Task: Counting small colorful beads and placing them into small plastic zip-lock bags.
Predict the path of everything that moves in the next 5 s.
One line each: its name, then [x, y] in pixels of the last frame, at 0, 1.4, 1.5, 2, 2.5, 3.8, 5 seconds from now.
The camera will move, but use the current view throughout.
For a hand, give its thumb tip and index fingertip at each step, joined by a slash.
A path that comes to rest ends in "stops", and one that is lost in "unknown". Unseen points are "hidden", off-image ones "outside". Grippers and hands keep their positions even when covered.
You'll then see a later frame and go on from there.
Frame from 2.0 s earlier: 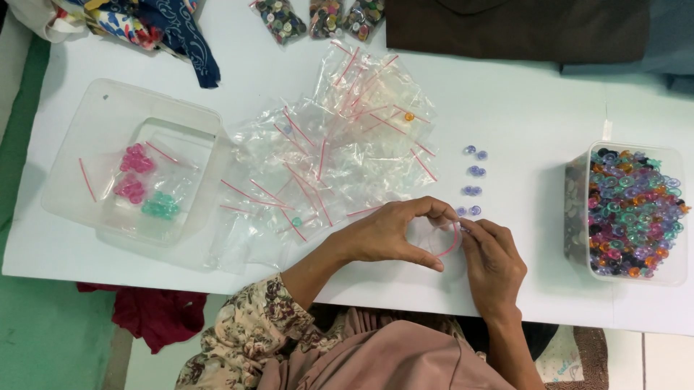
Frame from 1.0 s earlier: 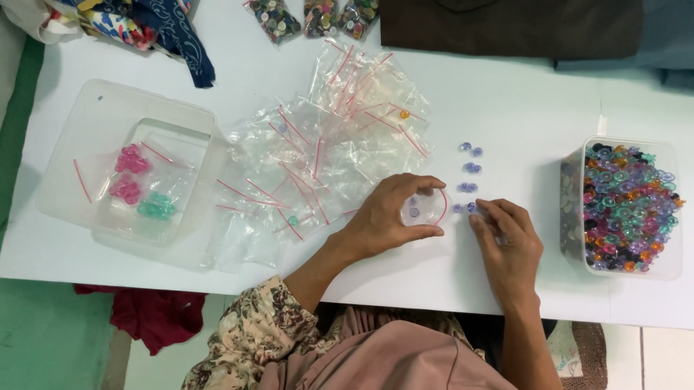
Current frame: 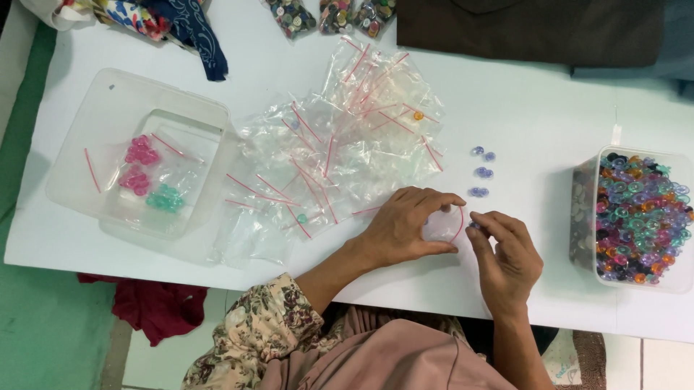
pair of purple beads: [478, 192] [481, 198] [483, 199] [483, 225] hidden hidden hidden
pair of purple beads: [484, 172] [484, 172] [484, 172] [484, 172] [484, 172] [488, 194] hidden
pair of purple beads: [483, 154] [483, 154] [483, 154] [483, 154] [483, 154] [483, 154] [469, 168]
left hand: [456, 250]/[460, 201] [467, 260]/[467, 203] [467, 259]/[468, 201] [463, 255]/[466, 201] stops
right hand: [472, 230]/[478, 217] [481, 201]/[482, 189] [484, 203]/[483, 192] [482, 232]/[486, 216] [484, 225]/[487, 209] [489, 196]/[486, 186] [473, 170]/[469, 161]

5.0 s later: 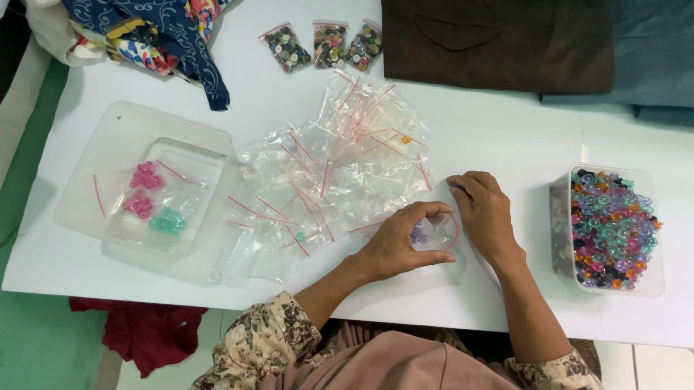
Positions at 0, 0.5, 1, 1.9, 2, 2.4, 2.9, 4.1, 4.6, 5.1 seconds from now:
small clear zip-lock bag: [434, 233] [432, 232] [433, 233] [464, 218] [466, 218] [471, 221] [459, 222] stops
pair of purple beads: [453, 185] [464, 197] hidden hidden hidden hidden hidden hidden hidden hidden
left hand: [451, 262]/[449, 211] [450, 261]/[448, 210] [454, 262]/[452, 209] [445, 238]/[450, 205] [444, 237]/[449, 203] [447, 241]/[452, 209] [447, 231]/[443, 225] [444, 233]/[440, 229] [447, 234]/[443, 232] [449, 238]/[441, 233]
right hand: [457, 187]/[453, 179] [465, 197]/[462, 190] [475, 227]/[470, 217] [454, 234]/[459, 227] [456, 231]/[456, 230] [461, 232]/[461, 229] [464, 233]/[465, 225] [452, 237]/[455, 237] stops

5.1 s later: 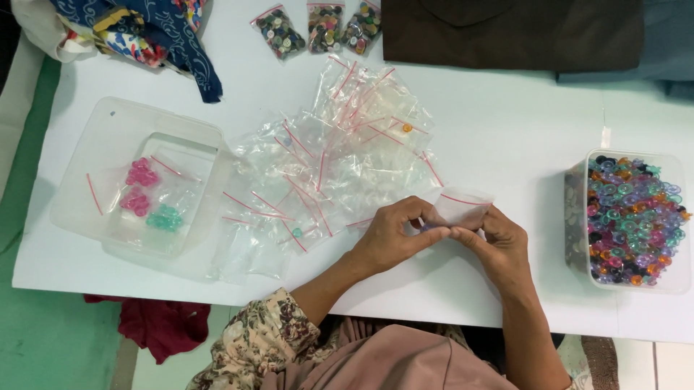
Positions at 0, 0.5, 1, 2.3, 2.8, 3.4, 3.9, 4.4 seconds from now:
small clear zip-lock bag: [458, 211] [452, 207] [457, 210] [465, 224] [460, 213] [463, 216] [446, 225] [452, 225]
left hand: [444, 232]/[435, 227] [442, 229]/[436, 225] [446, 231]/[440, 230] [448, 244]/[439, 240] [448, 232]/[441, 229] [436, 211]/[437, 210] [438, 220]/[437, 211] [441, 227]/[439, 217]
right hand: [451, 231]/[455, 235] [460, 222]/[460, 226] [477, 218]/[476, 220] [446, 238]/[450, 233] [453, 230]/[455, 226] [465, 227]/[467, 224] [450, 235]/[451, 230] [469, 225]/[472, 224]

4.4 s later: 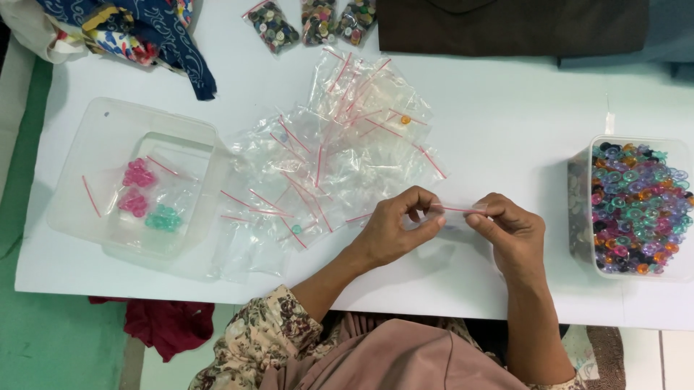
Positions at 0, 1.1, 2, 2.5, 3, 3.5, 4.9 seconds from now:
small clear zip-lock bag: [453, 219] [439, 226] [375, 214] [161, 207] [165, 198] stops
left hand: [442, 222]/[439, 211] [441, 225]/[440, 223] [306, 247]/[298, 242] [63, 249]/[53, 253] [119, 225]/[94, 208] [505, 240]/[516, 227] [597, 193]/[602, 178]
right hand: [470, 219]/[473, 218] [432, 240]/[431, 233] [374, 242]/[369, 233] [117, 234]/[95, 198] [219, 200]/[203, 179] [537, 242]/[532, 223] [654, 191]/[668, 178]

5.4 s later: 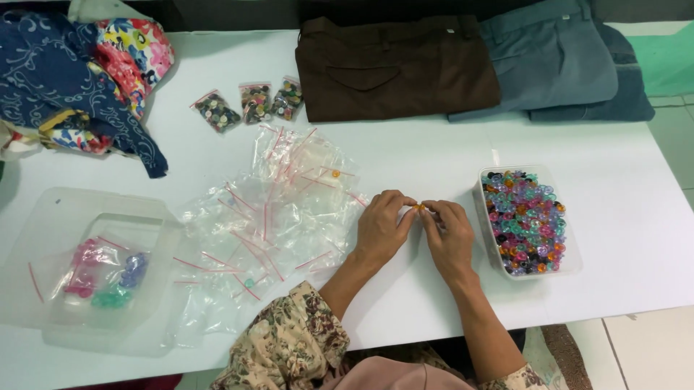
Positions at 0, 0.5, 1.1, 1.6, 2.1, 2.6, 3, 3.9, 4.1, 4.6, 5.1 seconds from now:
orange bead: hidden hidden hidden hidden hidden hidden hidden [488, 248] [430, 241] [404, 231] hidden
orange bead: hidden hidden hidden hidden hidden hidden [555, 264] [525, 261] [476, 250] [414, 228] [412, 228]
left hand: [413, 211]/[412, 205] [417, 219]/[413, 212] [409, 222]/[406, 219] [404, 211]/[403, 206] [411, 216]/[417, 204] [475, 247]/[484, 242] [516, 250]/[514, 246] [492, 256]/[491, 244] [435, 245]/[430, 237] [405, 233]/[402, 225] [414, 229]/[413, 220]
right hand: [423, 210]/[426, 203] [424, 212]/[424, 205] [422, 212]/[422, 206] [419, 214]/[417, 205] [427, 221]/[430, 208] [480, 292]/[476, 279] [561, 272]/[568, 266] [538, 262]/[542, 252] [483, 259]/[484, 245] [419, 230]/[419, 223] [432, 240]/[432, 227]

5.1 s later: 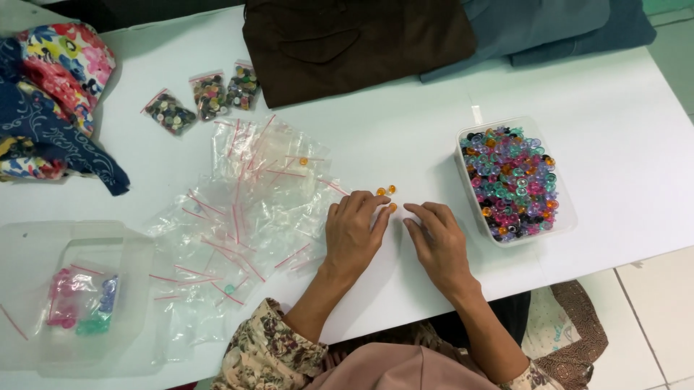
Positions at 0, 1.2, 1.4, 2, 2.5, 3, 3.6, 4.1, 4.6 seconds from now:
orange bead: hidden hidden [520, 204] [404, 231] [399, 226] stops
left hand: [388, 210]/[386, 201] [496, 214]/[491, 206] [496, 220]/[486, 209] [390, 238]/[383, 233] [398, 233]/[395, 223] [510, 231]/[501, 229] [498, 221]/[487, 220] [504, 219]/[489, 216] [504, 220]/[498, 215]
right hand: [409, 219]/[407, 206] [532, 206]/[532, 199] [529, 208]/[531, 202] [412, 232]/[410, 227] [412, 232]/[409, 225] [550, 242]/[548, 233] [554, 202]/[558, 197] [524, 231]/[526, 230] [552, 207]/[553, 201]

